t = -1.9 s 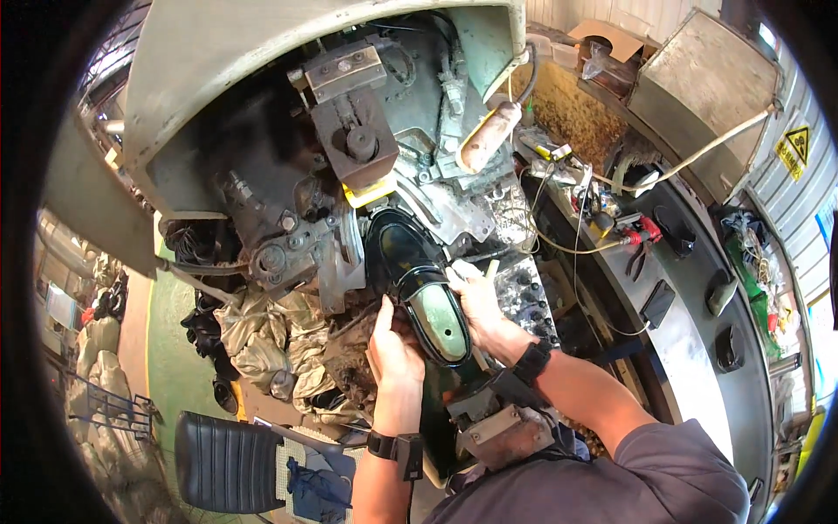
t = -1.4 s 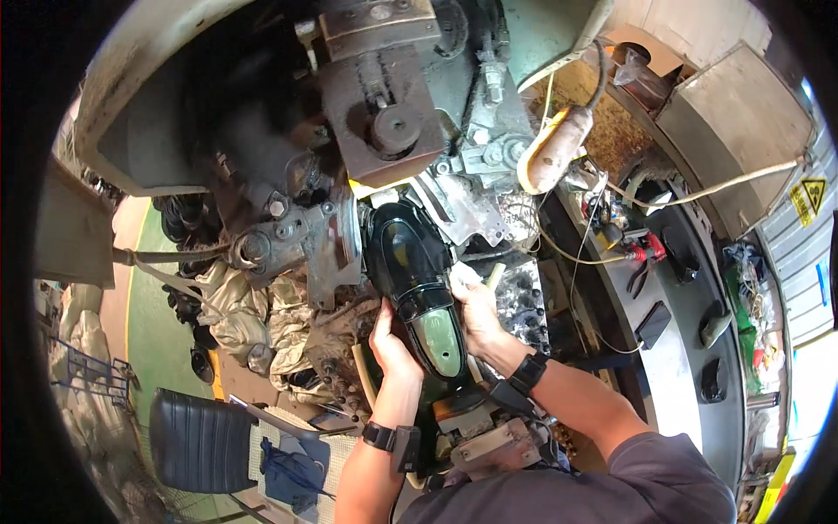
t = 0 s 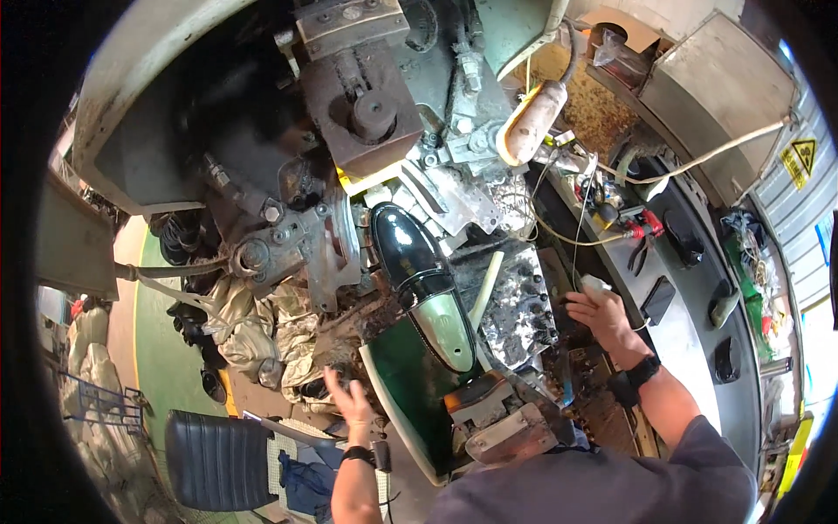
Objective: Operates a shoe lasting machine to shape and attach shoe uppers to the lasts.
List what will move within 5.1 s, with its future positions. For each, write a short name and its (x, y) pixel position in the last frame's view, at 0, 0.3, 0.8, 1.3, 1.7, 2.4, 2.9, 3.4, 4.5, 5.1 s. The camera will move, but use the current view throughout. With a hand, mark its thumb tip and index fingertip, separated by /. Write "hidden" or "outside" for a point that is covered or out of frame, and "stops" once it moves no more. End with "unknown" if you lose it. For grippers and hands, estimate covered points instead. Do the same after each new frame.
black glossy shoe on green last: hidden hidden hidden (414, 475) (606, 468) (732, 436) (748, 456) stops
black leather shoe upper: (727, 360) (727, 360) (727, 360) (727, 360) (727, 360) (727, 360) (734, 380) (715, 424) (737, 415) (745, 392)
green shoe last with white insole: (723, 308) (723, 308) (723, 308) (723, 308) (723, 308) (723, 308) (723, 308) (723, 308) (712, 380) (758, 378)
left hand: (356, 381)/(333, 368) (367, 383)/(362, 372) (469, 406)/(472, 393) (337, 461)/(324, 435) (416, 387)/(416, 356) (636, 380)/(637, 363) (653, 368)/(652, 354) (714, 351)/(715, 334) (695, 418)/(699, 410) (747, 395)/(744, 395)
right hand: (586, 285)/(576, 287) (586, 295)/(574, 299) (597, 299)/(583, 302) (552, 407)/(546, 379) (560, 505)/(592, 464) (729, 443)/(724, 440) (727, 389)/(723, 401) (702, 457)/(699, 454) (731, 450)/(725, 440) (743, 421)/(746, 409)

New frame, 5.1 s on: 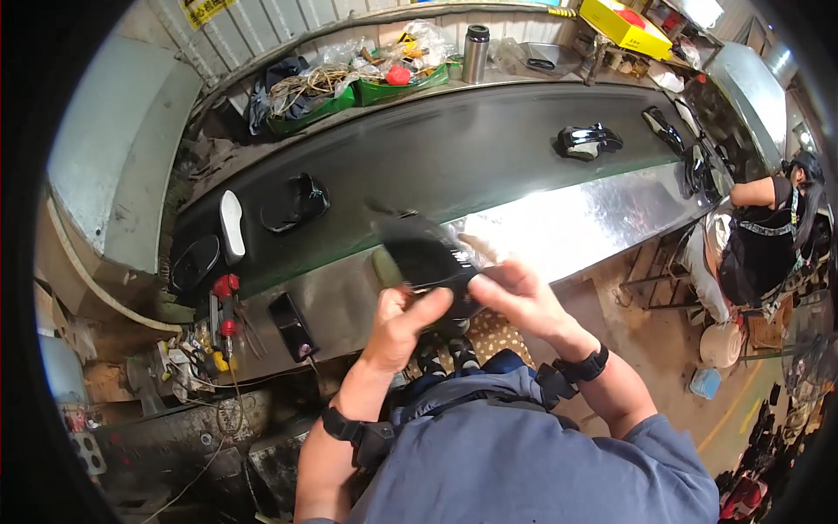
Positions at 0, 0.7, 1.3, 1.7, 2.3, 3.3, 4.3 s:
black leather shoe upper: (426, 262) (371, 283) (425, 296) (421, 286) (412, 297) outside outside
green shoe last with white insole: (388, 266) (388, 266) (388, 266) (442, 294) (440, 306) outside outside
left hand: (423, 280)/(433, 263) (334, 234)/(366, 244) (393, 264)/(403, 268) (380, 253)/(379, 259) (396, 268)/(376, 272) outside outside
right hand: (477, 291)/(467, 249) (408, 319)/(422, 270) (478, 356)/(468, 340) (445, 347)/(456, 296) (451, 349)/(449, 305) (301, 514)/(299, 508) outside

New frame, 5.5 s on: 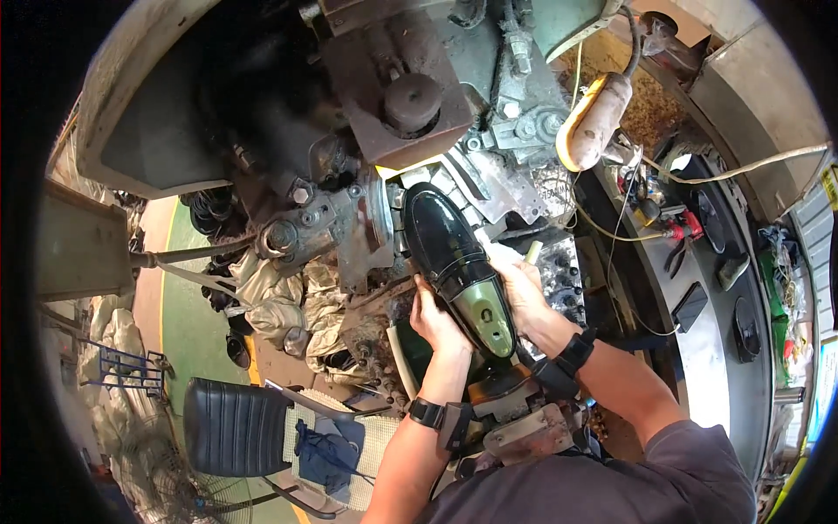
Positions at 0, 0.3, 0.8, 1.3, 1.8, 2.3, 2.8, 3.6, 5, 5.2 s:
black glossy shoe on green last: hidden hidden hidden hidden hidden (523, 435) (687, 412) (727, 498) stops
black leather shoe upper: (745, 327) (745, 327) (745, 327) (745, 327) (745, 327) (745, 327) (745, 327) (757, 363) (752, 452) (756, 448)
green shoe last with white insole: (733, 270) (733, 270) (733, 270) (733, 270) (733, 270) (733, 270) (733, 270) (733, 270) (736, 408) (736, 416)
left hand: (417, 278)/(434, 267) (409, 285)/(427, 278) (422, 406)/(421, 402) (467, 379)/(476, 369) (462, 416)/(458, 403) (417, 379)/(417, 341) (660, 381)/(658, 362) (671, 363)/(660, 349) (701, 415)/(709, 423) (689, 450)/(695, 450)
right hand: (491, 250)/(487, 251) (502, 249)/(498, 248) (612, 294)/(606, 295) (612, 293)/(602, 293) (629, 320)/(623, 311) (534, 519)/(555, 503) (719, 442)/(715, 435) (744, 376)/(739, 392) (714, 484)/(716, 472) (722, 477)/(721, 469)

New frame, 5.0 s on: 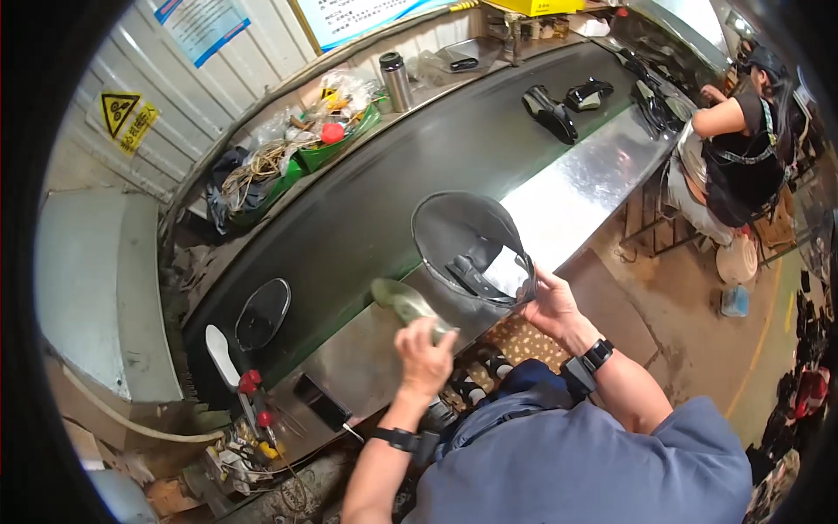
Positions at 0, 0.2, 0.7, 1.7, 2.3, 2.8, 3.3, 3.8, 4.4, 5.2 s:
black leather shoe upper: (474, 252) (467, 256) (429, 321) (444, 323) (415, 372) outside outside outside outside outside
green shoe last with white insole: (410, 307) (421, 312) (464, 342) (477, 344) (464, 389) outside outside outside outside outside
left hand: (434, 348)/(442, 332) (486, 345)/(485, 335) (391, 297)/(393, 298) (424, 307)/(400, 312) (374, 349)/(365, 355) outside outside outside outside outside
right hand: (539, 264)/(519, 266) (525, 264)/(512, 260) (496, 368)/(482, 361) (490, 365)/(479, 328) (425, 348)/(426, 342) outside outside outside outside outside

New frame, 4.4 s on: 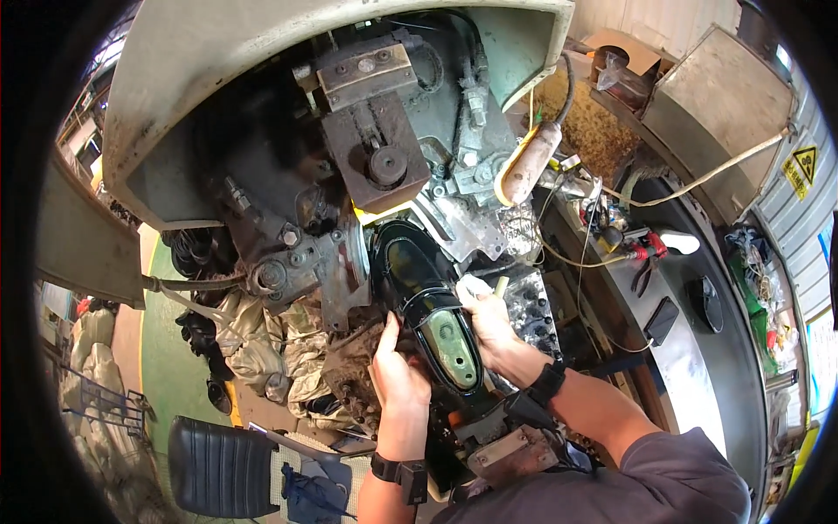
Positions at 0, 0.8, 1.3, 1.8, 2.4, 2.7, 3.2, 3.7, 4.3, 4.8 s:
black leather shoe upper: hidden hidden hidden hidden hidden hidden hidden hidden (420, 459) (565, 473)
black leather shoe upper: (412, 272) (411, 282) (414, 283) (412, 281) (414, 276) (414, 276) (413, 275) (421, 275) (423, 288) (423, 288)
left hand: (389, 315)/(407, 313) (389, 320)/(406, 310) (391, 319)/(409, 311) (389, 316)/(411, 309) (375, 394)/(363, 381) (366, 393)/(355, 380) (404, 324)/(424, 303) (429, 362)/(430, 361) (418, 454)/(407, 441) (512, 480)/(501, 397)
right hand: (459, 283)/(453, 282) (453, 287)/(446, 289) (454, 286)/(443, 288) (454, 287)/(446, 286) (594, 307)/(585, 308) (556, 306)/(547, 308) (463, 300)/(433, 320) (473, 306)/(459, 320) (528, 382)/(524, 349) (597, 492)/(598, 429)

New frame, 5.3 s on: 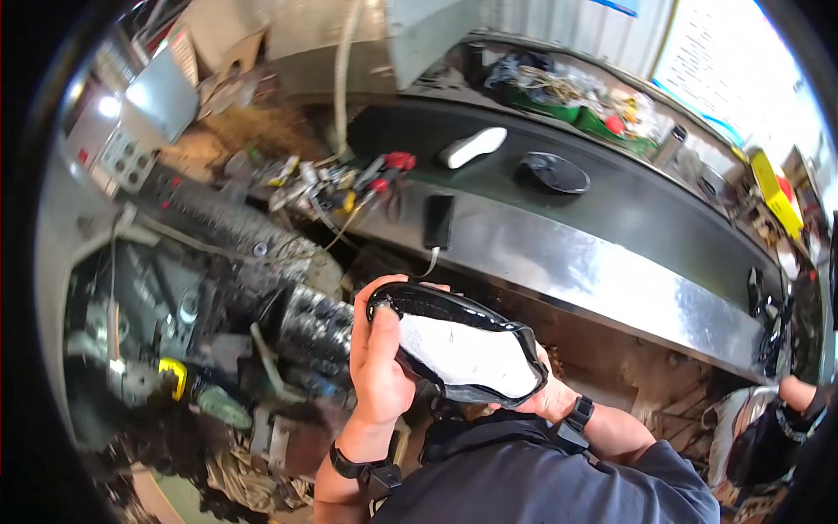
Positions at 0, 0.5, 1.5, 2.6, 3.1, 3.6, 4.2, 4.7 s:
black leather shoe upper: (445, 314) (679, 246) (722, 254) stops
green shoe last with white insole: (461, 356) (677, 248) (722, 261) stops
black leather shoe upper: (554, 173) (554, 173) (565, 188) (605, 247) (595, 233) (563, 215) (540, 222) (578, 198)
green shoe last with white insole: (474, 147) (474, 147) (474, 147) (545, 192) (576, 186) (633, 177) stops
left hand: (379, 310)/(403, 276) (492, 312)/(484, 303) (545, 199)/(553, 196) (532, 231)/(549, 222) (609, 217)/(619, 220) (607, 209)/(598, 185) (569, 177)/(576, 181) (526, 157)/(525, 164)
right hand: (522, 335)/(481, 343) (693, 259)/(683, 261) (589, 325)/(594, 314) (628, 269)/(633, 270) (628, 260)/(637, 243) (619, 267)/(624, 258) (579, 254)/(588, 228) (624, 244)/(626, 217)

